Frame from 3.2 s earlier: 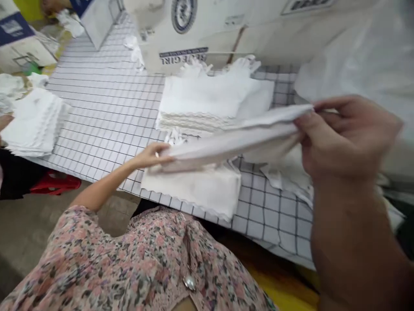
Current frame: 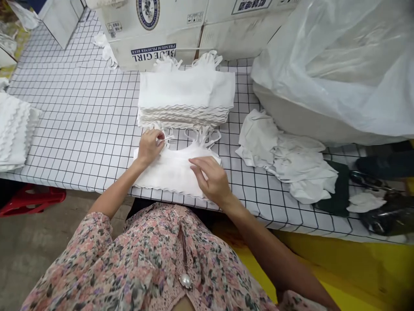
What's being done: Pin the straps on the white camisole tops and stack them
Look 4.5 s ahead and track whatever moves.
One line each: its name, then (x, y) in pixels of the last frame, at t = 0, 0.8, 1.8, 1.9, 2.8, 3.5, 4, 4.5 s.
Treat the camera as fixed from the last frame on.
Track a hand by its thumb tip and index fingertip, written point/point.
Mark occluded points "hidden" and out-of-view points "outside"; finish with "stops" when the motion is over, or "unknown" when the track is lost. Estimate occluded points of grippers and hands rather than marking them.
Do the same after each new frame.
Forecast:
white camisole top: (175, 169) (180, 173) (167, 166) stops
large white plastic bag of garments: (340, 73) (340, 73) (340, 73) (340, 73) outside outside outside outside
left hand: (158, 141)/(162, 141) (160, 150)/(158, 150) (116, 156)/(117, 154) (120, 164)/(116, 158) outside outside outside/(286, 25) outside
right hand: (190, 168)/(185, 161) (165, 132)/(171, 132) (187, 147)/(181, 133) (198, 162)/(196, 149) (404, 37)/outside (346, 40)/outside outside outside

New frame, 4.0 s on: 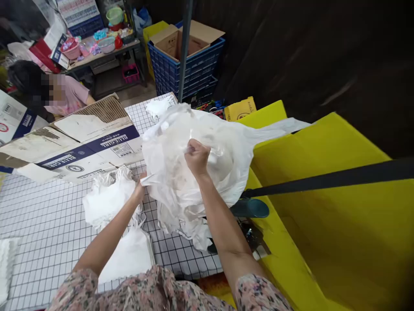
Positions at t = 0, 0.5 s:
large white plastic bag of garments: (197, 164) (186, 165)
left hand: (154, 169)/(152, 167) (135, 156)/(139, 150)
right hand: (190, 153)/(187, 154) (199, 148)/(195, 147)

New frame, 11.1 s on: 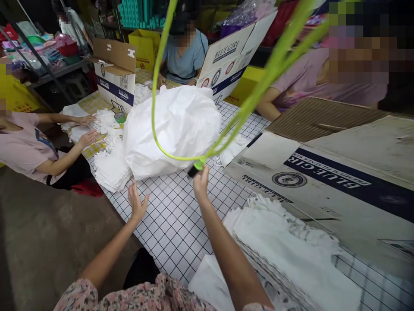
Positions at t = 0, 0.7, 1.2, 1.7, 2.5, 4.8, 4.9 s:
thick stack of white camisoles: (288, 257) (288, 257) (288, 257) (288, 257) (288, 257) (297, 245) (297, 246)
left hand: (148, 194)/(137, 184) (166, 231)/(165, 209) outside outside (245, 202)/(228, 200) (259, 214)/(246, 208) (260, 213)/(245, 209)
right hand: (194, 167)/(195, 160) (207, 296)/(206, 300) outside outside outside (333, 259)/(328, 266) (333, 261)/(331, 268)

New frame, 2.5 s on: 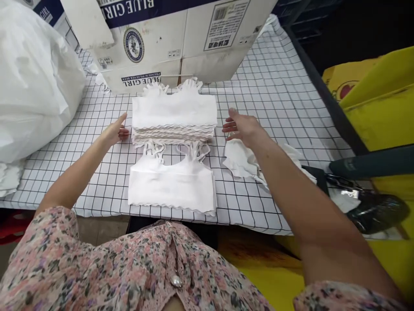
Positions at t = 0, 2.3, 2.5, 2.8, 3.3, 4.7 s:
thick stack of white camisoles: (174, 116) (172, 115) (173, 116) (172, 116) (174, 117) (204, 98)
left hand: (128, 113)/(126, 125) (144, 115)/(139, 120) (144, 114)/(140, 121) (143, 113)/(139, 121) (144, 114)/(140, 120) (181, 82)/(171, 90)
right hand: (228, 111)/(225, 123) (193, 107)/(198, 115) (193, 107)/(200, 115) (193, 107)/(196, 115) (197, 104)/(195, 113) (246, 79)/(242, 83)

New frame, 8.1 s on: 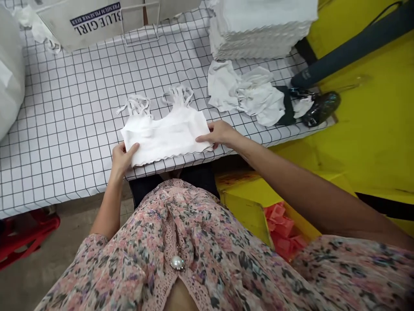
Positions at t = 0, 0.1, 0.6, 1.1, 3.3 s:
thin stack of white camisoles: (167, 138) (167, 137) (173, 118) outside outside
left hand: (142, 143)/(136, 144) (141, 143)/(136, 144) (132, 109)/(129, 114) outside outside
right hand: (195, 141)/(199, 135) (194, 139)/(198, 134) (210, 90)/(214, 89) unknown

